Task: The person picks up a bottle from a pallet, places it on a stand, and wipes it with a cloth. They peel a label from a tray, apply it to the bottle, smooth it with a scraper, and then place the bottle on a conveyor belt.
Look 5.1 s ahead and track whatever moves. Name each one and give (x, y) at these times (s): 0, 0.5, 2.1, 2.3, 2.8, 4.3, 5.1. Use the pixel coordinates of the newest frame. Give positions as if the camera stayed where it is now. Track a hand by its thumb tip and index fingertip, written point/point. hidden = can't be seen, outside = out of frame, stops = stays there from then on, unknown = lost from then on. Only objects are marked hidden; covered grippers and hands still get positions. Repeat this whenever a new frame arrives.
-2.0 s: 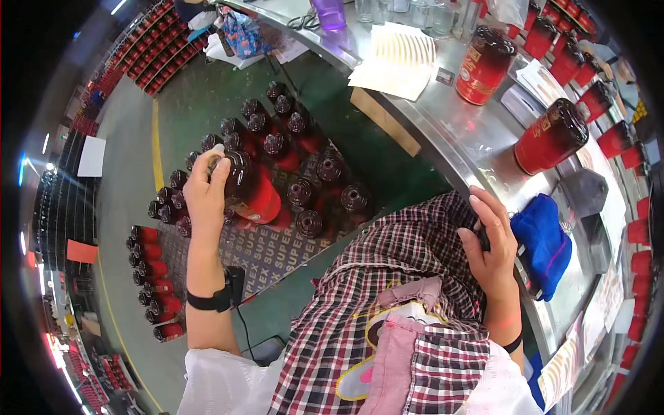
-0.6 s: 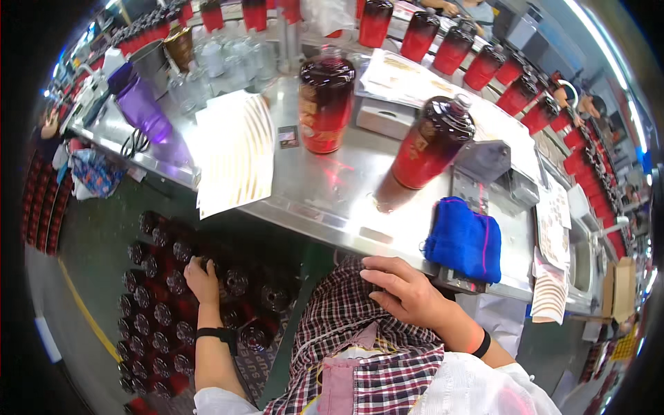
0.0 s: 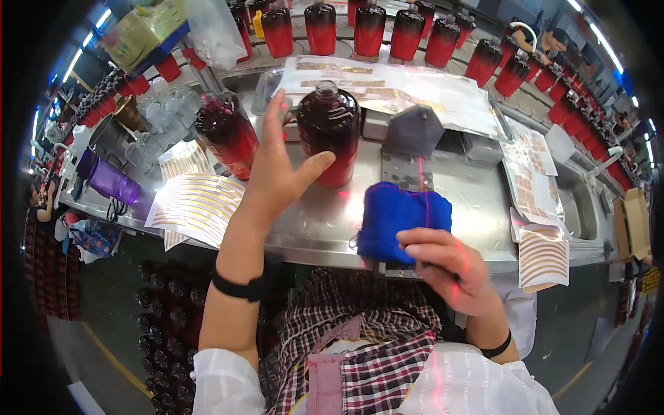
red and black bottle with gold band: (229, 137) (229, 137) (220, 137) (228, 137) (214, 154) (414, 187) (414, 178)
left hand: (332, 155)/(282, 95) (357, 149)/(295, 99) (210, 112)/(202, 93) (207, 101)/(209, 97) (180, 116)/(184, 110) (393, 123)/(408, 129) (393, 147)/(380, 137)
right hand: (421, 273)/(409, 251) (442, 244)/(433, 223) (444, 241)/(434, 217) (444, 243)/(436, 219) (403, 243)/(401, 205) (415, 262)/(436, 212) (418, 250)/(441, 206)

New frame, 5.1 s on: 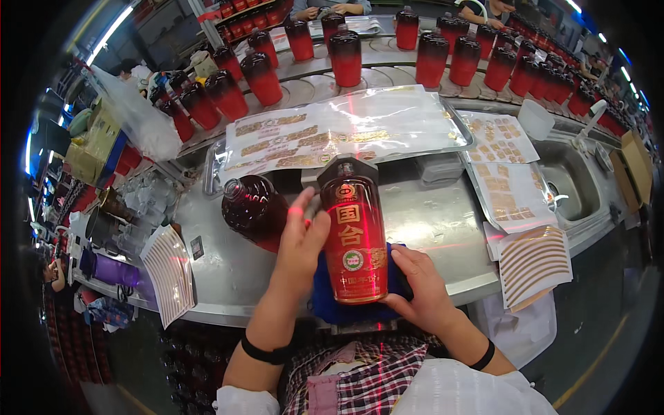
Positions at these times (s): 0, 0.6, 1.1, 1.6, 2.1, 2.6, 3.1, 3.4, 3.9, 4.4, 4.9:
dark green scraper: hidden hidden (416, 282) (406, 262) (405, 264) (402, 264) (400, 264) (400, 266) (400, 266) (397, 265) (393, 264)
left hand: (324, 211)/(320, 193) (360, 300)/(320, 245) (363, 301)/(314, 243) (333, 282)/(319, 242) (337, 257)/(352, 248) (338, 256)/(349, 247) stops
right hand: (382, 299)/(393, 254) (380, 299)/(392, 252) (390, 290)/(401, 252) (398, 256)/(397, 242) (395, 258)/(393, 241) (390, 257)/(388, 241) (389, 252)/(386, 239) (391, 254)/(387, 241) (392, 249)/(387, 240) unknown

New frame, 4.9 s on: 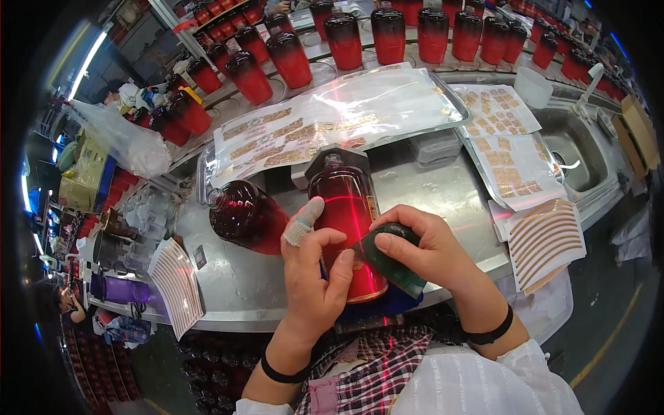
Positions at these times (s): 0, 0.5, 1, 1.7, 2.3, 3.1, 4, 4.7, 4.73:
dark green scraper: (392, 256) (402, 240) (412, 223) (375, 221) (410, 237) (395, 197) (393, 290) (384, 263) (386, 274)
left hand: (346, 252)/(339, 239) (338, 255)/(313, 218) (352, 283)/(329, 239) (364, 299)/(336, 266) (373, 297)/(365, 255) (360, 292)/(307, 249) (369, 292)/(299, 241) stops
right hand: (377, 242)/(375, 231) (380, 274)/(359, 249) (408, 249)/(388, 221) (362, 235)/(367, 214) (403, 228)/(408, 213) (389, 202)/(390, 186) (387, 291)/(379, 274) (389, 274)/(381, 256) (388, 280)/(379, 263)

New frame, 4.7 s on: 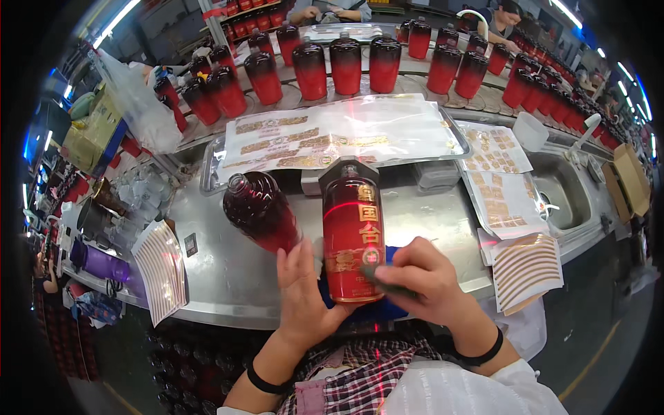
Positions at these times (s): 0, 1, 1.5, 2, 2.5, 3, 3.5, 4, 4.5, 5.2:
red and black bottle with gold band: (354, 236) (353, 237) (353, 236) (354, 237) (354, 237) (354, 237) (353, 236) (367, 245) (219, 345) (188, 393)
dark green scraper: (386, 280) (399, 286) (390, 275) (416, 257) (416, 270) hidden hidden hidden (342, 353) (287, 337)
left hand: (362, 300)/(304, 240) (363, 301)/(320, 242) (365, 298)/(323, 244) (345, 294)/(322, 246) (351, 281)/(356, 248) (345, 279)/(362, 252) (342, 271)/(342, 237) (315, 179)/(357, 184) (120, 406)/(101, 372) (167, 397)/(160, 396)
right hand: (386, 286)/(383, 268) (393, 293)/(392, 276) (388, 286)/(386, 267) (418, 265)/(415, 239) (413, 275)/(412, 248) (409, 275)/(402, 252) (371, 307)/(384, 249) (389, 305)/(404, 264) (333, 367)/(321, 335) (284, 338)/(257, 329)

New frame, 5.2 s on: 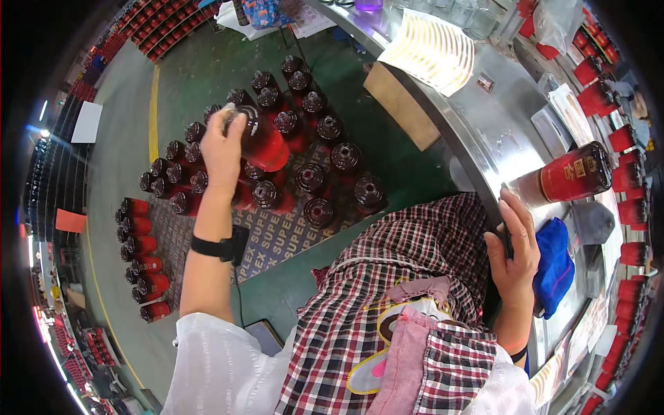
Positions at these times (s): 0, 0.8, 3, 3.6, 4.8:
red and black bottle with gold band: (259, 139) (290, 155) hidden hidden hidden
red and black bottle with gold lettering: (571, 174) (571, 174) (571, 174) (568, 158) (574, 247)
dark green scraper: (505, 239) (504, 252) hidden hidden hidden
left hand: (235, 116)/(225, 108) (290, 146)/(279, 141) (268, 142)/(259, 131) (566, 179)/(566, 107) (582, 227)/(573, 186)
right hand: (487, 233)/(500, 202) (490, 248)/(503, 220) (482, 257)/(504, 228) (559, 297)/(587, 276) (536, 295)/(577, 276)

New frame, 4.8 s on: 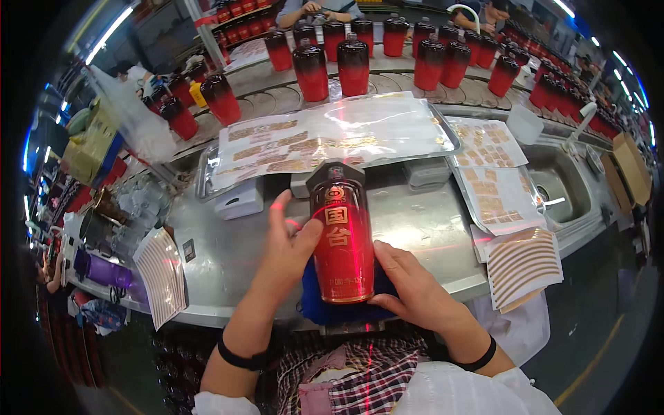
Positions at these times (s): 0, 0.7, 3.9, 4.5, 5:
gold label strip: hidden hidden (334, 149) (362, 142) (360, 141)
left hand: (323, 223)/(294, 199) (135, 281)/(133, 223) unknown
right hand: (374, 300)/(378, 244) (366, 297)/(371, 256) (400, 155)/(372, 148) (419, 142)/(398, 138) (398, 134)/(381, 124)

